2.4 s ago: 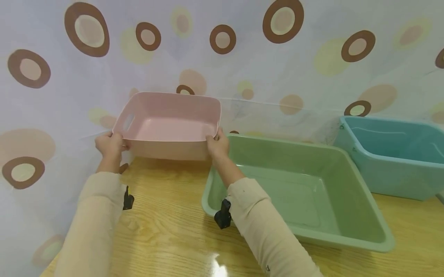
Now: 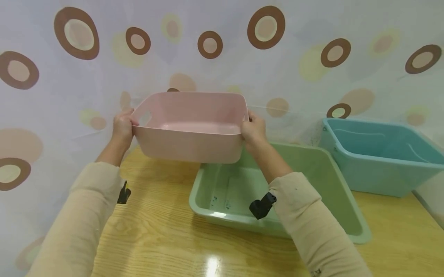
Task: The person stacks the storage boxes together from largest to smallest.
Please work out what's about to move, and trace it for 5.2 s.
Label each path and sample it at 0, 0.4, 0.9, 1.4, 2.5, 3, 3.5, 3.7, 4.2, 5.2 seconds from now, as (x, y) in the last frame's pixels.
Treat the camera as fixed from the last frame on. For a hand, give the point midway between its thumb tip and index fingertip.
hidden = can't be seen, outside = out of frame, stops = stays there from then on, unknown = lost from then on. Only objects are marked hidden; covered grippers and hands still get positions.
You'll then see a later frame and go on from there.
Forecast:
pink storage box: hidden (201, 128) (212, 130) (228, 131) (252, 138) (259, 143) (265, 152) (265, 154) (271, 162) (277, 176)

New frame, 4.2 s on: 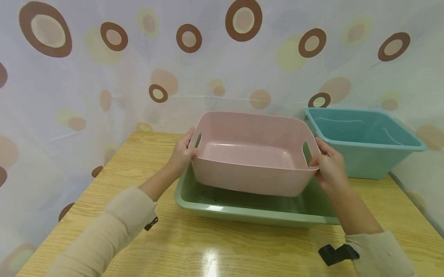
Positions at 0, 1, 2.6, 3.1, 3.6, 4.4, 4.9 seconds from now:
pink storage box: (253, 154) (260, 167) (261, 173) stops
left hand: (201, 140) (211, 156) (215, 163) (213, 163) stops
right hand: (315, 150) (317, 163) unknown

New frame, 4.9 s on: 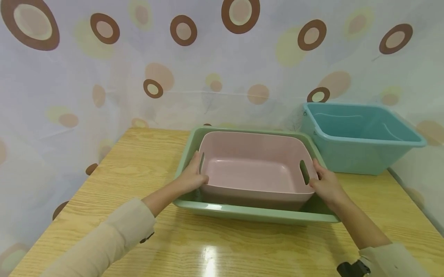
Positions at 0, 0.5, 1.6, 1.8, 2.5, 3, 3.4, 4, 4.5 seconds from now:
left hand: (208, 163) (210, 156) (230, 151) (237, 150) (259, 149) (274, 143) (284, 139) (295, 121) (308, 111)
right hand: (313, 169) (315, 164) (363, 164) (371, 165) (381, 169) (386, 169) unknown

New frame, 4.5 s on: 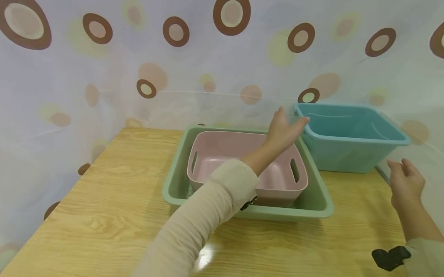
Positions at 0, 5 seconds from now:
blue storage box: (347, 137) (351, 146)
left hand: (296, 111) (310, 141)

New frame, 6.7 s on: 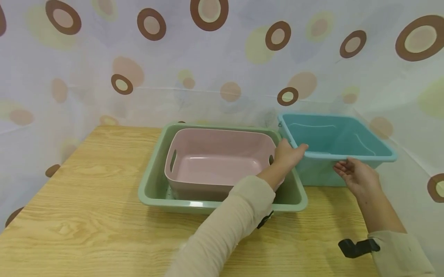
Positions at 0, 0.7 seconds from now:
right hand: (344, 154) (377, 158)

